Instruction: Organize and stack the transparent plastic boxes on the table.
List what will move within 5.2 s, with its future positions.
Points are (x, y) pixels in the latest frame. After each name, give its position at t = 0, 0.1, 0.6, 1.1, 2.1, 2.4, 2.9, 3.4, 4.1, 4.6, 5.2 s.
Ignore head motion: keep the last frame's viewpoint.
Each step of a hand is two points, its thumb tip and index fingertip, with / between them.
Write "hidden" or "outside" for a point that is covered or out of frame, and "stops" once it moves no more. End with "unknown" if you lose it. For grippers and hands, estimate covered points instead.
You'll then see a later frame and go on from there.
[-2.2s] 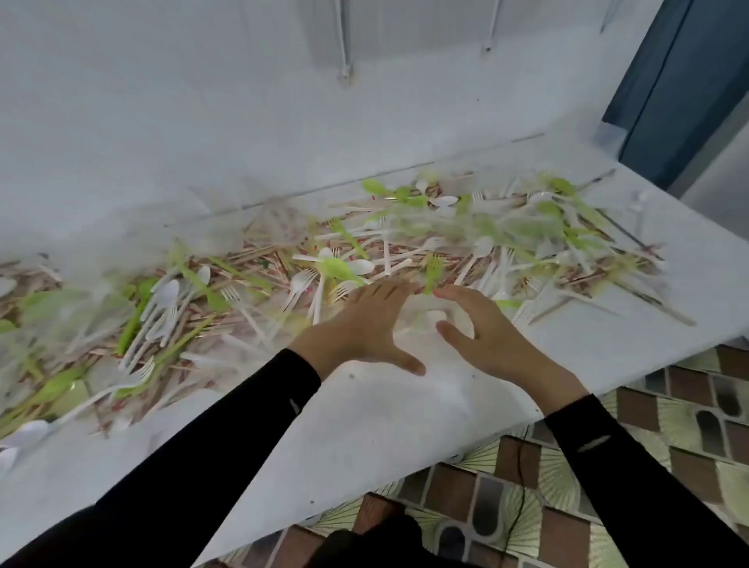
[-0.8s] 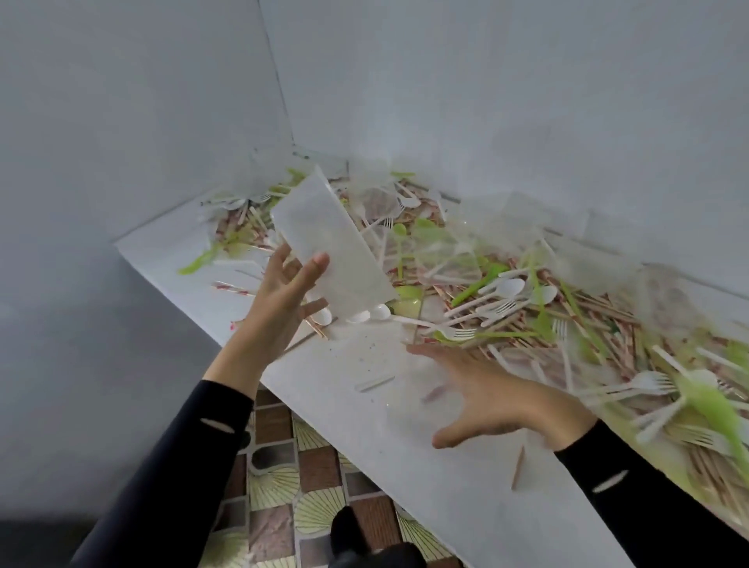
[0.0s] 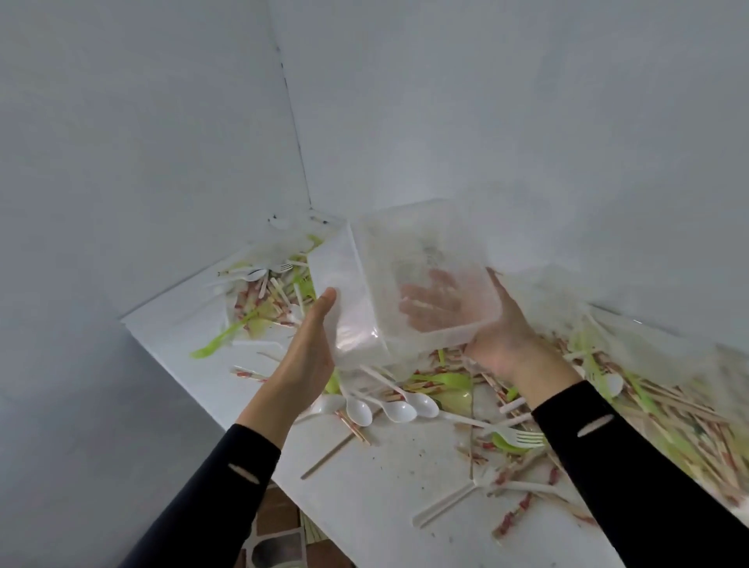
clear plastic box: (369, 290) (358, 291) (345, 269) (428, 263) (424, 234) (432, 224) (502, 268) (536, 291) (607, 286) outside outside
clear plastic box: (421, 275) (393, 282) (359, 269) (431, 263) (427, 233) (434, 223) (504, 268) (539, 292) (612, 286) outside outside
clear plastic box: (272, 248) (272, 248) (272, 248) (272, 248) (296, 224) (368, 221) (484, 259) (523, 282) (604, 281) outside outside
clear plastic box: hidden hidden hidden hidden hidden hidden (410, 256) (403, 246) (530, 237) outside outside
clear plastic box: hidden hidden hidden hidden hidden hidden hidden hidden hidden (581, 299) (603, 263)
left hand: (338, 287)/(346, 282) (318, 286)/(344, 288) (308, 262)/(348, 269) (336, 269)/(338, 270) (283, 222)/(273, 230) (359, 198)/(344, 198) (441, 213)/(440, 221) (402, 269)/(408, 237) (525, 251)/(512, 206) (585, 283)/(555, 266) (592, 270)/(543, 254)
right hand: (448, 268)/(427, 275) (426, 272)/(416, 273) (375, 270)/(379, 255) (444, 282)/(445, 272) (438, 254)/(432, 244) (450, 212)/(442, 219) (524, 270)/(526, 256) (555, 282)/(552, 284) (571, 292)/(556, 282) outside outside

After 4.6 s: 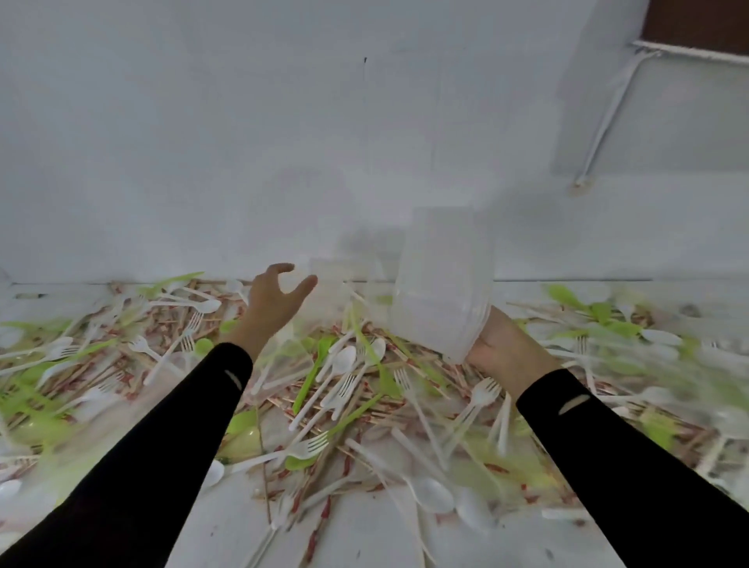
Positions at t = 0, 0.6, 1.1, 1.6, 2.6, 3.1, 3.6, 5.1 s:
clear plastic box: (445, 281) (515, 285) (532, 288) (687, 323) outside outside outside outside
clear plastic box: (448, 281) (519, 285) (536, 288) (692, 324) outside outside outside outside
clear plastic box: (442, 281) (520, 285) (535, 287) (699, 324) outside outside outside outside
clear plastic box: (437, 281) (521, 285) (536, 286) (705, 324) outside outside outside outside
clear plastic box: (322, 290) (321, 253) (479, 282) (642, 317) outside outside outside outside
clear plastic box: (380, 287) (380, 287) (398, 285) (417, 283) outside outside outside outside
left hand: (314, 276)/(293, 268) (314, 264)/(270, 263) (422, 257)/(433, 280) (391, 304)/(389, 305) outside outside outside outside
right hand: (434, 294)/(426, 287) (537, 302)/(505, 290) (522, 301)/(533, 303) unknown

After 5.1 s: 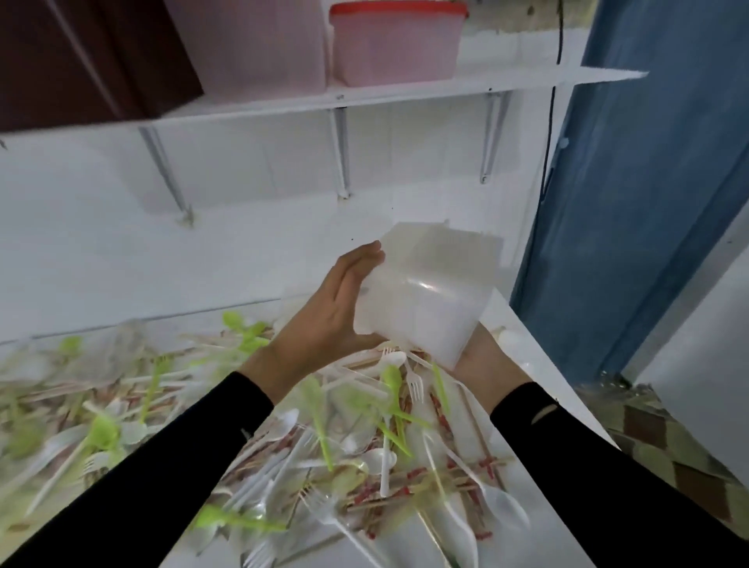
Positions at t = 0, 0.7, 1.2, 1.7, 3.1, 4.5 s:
clear plastic box: (439, 290) (416, 291) (391, 304) (408, 239) (452, 270) (452, 270)
clear plastic box: (442, 290) (419, 291) (394, 303) (408, 237) (452, 268) (452, 268)
clear plastic box: (435, 290) (413, 292) (387, 304) (408, 241) (452, 271) (452, 271)
clear plastic box: (432, 290) (410, 292) (383, 305) (407, 242) (453, 273) (453, 273)
clear plastic box: (428, 290) (407, 292) (379, 305) (407, 243) (453, 275) (453, 275)
clear plastic box: (425, 290) (403, 291) (375, 305) (406, 244) (453, 277) (453, 277)
clear plastic box: (410, 293) (398, 291) (370, 305) (406, 246) (453, 279) (453, 279)
clear plastic box: hidden (320, 313) (344, 304) (401, 249) (453, 281) (453, 281)
clear plastic lid: hidden hidden hidden (373, 324) (373, 324) (369, 278)
left hand: (395, 337)/(381, 254) (299, 309)/(287, 325) (316, 294)/(305, 301) (381, 249)/(354, 228) (356, 293)/(357, 288) (346, 278)/(341, 276)
right hand: (431, 293)/(412, 294) (398, 287)/(392, 286) (396, 320)/(395, 307) (436, 273)/(433, 271) (457, 269)/(476, 273) (454, 281)/(454, 278)

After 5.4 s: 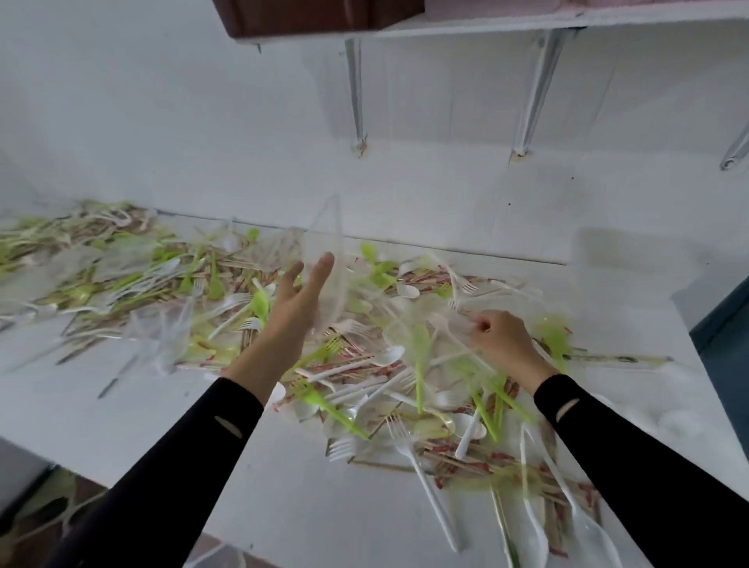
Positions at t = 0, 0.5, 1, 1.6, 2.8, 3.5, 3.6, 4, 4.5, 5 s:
clear plastic lid: (324, 260) (318, 295) (293, 301) (269, 280) (281, 305) (242, 316) (234, 310) (160, 307) (128, 294) (147, 280)
clear plastic lid: (433, 340) (383, 253) (289, 295) (246, 274) (259, 299) (221, 312) (211, 306) (135, 303) (98, 288) (112, 273)
clear plastic lid: hidden hidden hidden (273, 257) (255, 298) (216, 311) (206, 305) (127, 302) (89, 286) (103, 271)
clear plastic lid: hidden hidden hidden hidden (360, 298) (264, 281) (235, 288) (129, 301) (89, 286) (103, 271)
clear plastic lid: (161, 334) (161, 334) (161, 334) (161, 334) (161, 334) (161, 334) (161, 334) (161, 334) (152, 343) (149, 323)
left hand: (330, 256)/(310, 261) (285, 268)/(348, 300) (256, 272)/(311, 286) (213, 259)/(236, 264) (239, 292)/(246, 286) (179, 283)/(207, 295) (173, 280)/(197, 292) (106, 295)/(117, 296) (74, 280)/(86, 280) (79, 262)/(94, 261)
right hand: (473, 331)/(469, 339) (402, 285)/(402, 274) (319, 329)/(314, 319) (306, 260)/(309, 250) (389, 311)/(397, 291) (303, 284)/(299, 279) (269, 293)/(266, 288) (192, 290)/(192, 290) (176, 322)/(189, 315) (189, 320)/(186, 314)

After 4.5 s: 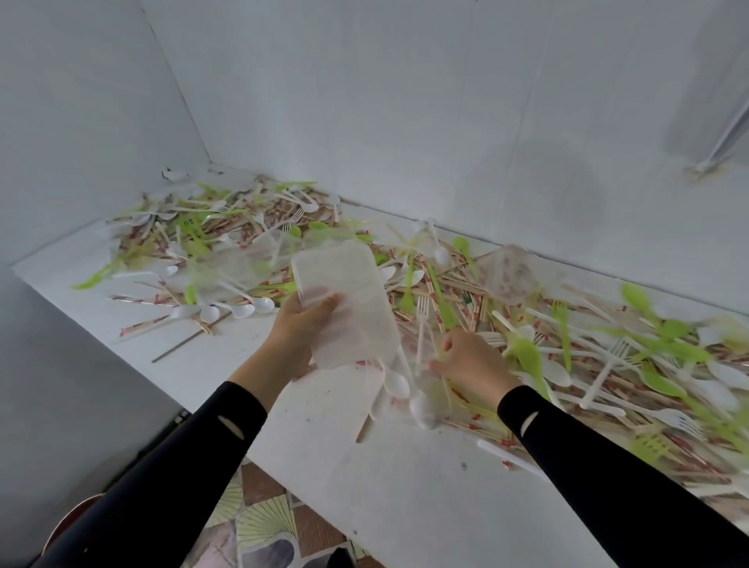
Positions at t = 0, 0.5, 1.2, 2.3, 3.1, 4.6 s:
clear plastic lid: (345, 305) (346, 283) (350, 268) (356, 259) (360, 258) (222, 254)
clear plastic lid: (345, 305) (346, 283) (350, 268) (356, 259) (360, 258) (222, 254)
clear plastic lid: (345, 305) (346, 283) (350, 268) (356, 259) (360, 258) (222, 254)
clear plastic lid: (345, 305) (346, 283) (350, 268) (356, 259) (360, 258) (222, 254)
clear plastic lid: (410, 386) (395, 356) (346, 261) (353, 256) (357, 256) (214, 250)
clear plastic lid: (506, 273) (506, 273) (506, 273) (503, 273) (389, 245) (237, 262)
left hand: (338, 297)/(336, 294) (324, 269)/(337, 269) (334, 249)/(349, 254) (330, 240)/(341, 249) (327, 229)/(352, 255) (191, 221)/(195, 205)
right hand: (429, 362)/(447, 356) (435, 358)/(444, 356) (355, 259)/(363, 253) (480, 279)/(484, 279) (389, 281)/(390, 268) (243, 249)/(246, 207)

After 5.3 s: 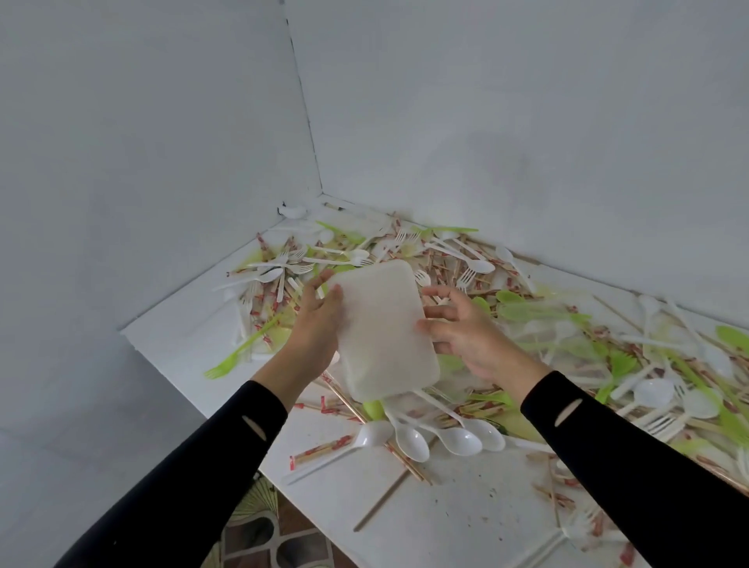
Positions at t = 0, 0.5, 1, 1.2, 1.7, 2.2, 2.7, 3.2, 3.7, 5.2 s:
clear plastic lid: (382, 330) (350, 295) (351, 295) (351, 296) (368, 304) (375, 312) (372, 312) (357, 305) (353, 304) (428, 318)
clear plastic lid: (382, 330) (350, 295) (351, 295) (351, 296) (368, 304) (375, 312) (372, 312) (357, 305) (353, 304) (428, 318)
clear plastic lid: (382, 330) (350, 295) (351, 295) (351, 296) (368, 304) (375, 312) (372, 312) (357, 305) (353, 304) (428, 318)
clear plastic lid: (382, 330) (350, 295) (351, 295) (351, 296) (368, 304) (375, 312) (372, 312) (357, 305) (353, 304) (428, 318)
clear plastic lid: (382, 330) (350, 295) (351, 295) (351, 296) (368, 304) (375, 312) (372, 312) (357, 305) (353, 304) (428, 318)
clear plastic lid: (382, 330) (350, 295) (351, 295) (351, 296) (368, 304) (375, 312) (372, 312) (357, 305) (353, 304) (428, 318)
clear plastic lid: hidden (404, 365) (420, 353) (432, 351) (428, 273) (381, 312) (375, 313) (357, 305) (354, 304) (427, 319)
clear plastic lid: hidden hidden hidden hidden (407, 381) (407, 381) (407, 381) (403, 372) (428, 346) (434, 316)
left hand: (337, 285)/(336, 274) (349, 289)/(333, 283) (348, 285)/(335, 281) (315, 272)/(327, 280) (324, 268)/(350, 282) (370, 295)/(367, 291) (360, 286)/(356, 294) (351, 285)/(346, 288) (341, 279)/(338, 287) (421, 296)/(419, 300)
right hand: (414, 325)/(419, 294) (427, 331)/(429, 334) (463, 351)/(499, 313) (482, 342)/(502, 306) (454, 257)/(464, 234) (416, 292)/(411, 277) (404, 293)/(409, 289) (440, 352)/(448, 358) (440, 321)/(444, 336) (554, 347)/(586, 324)

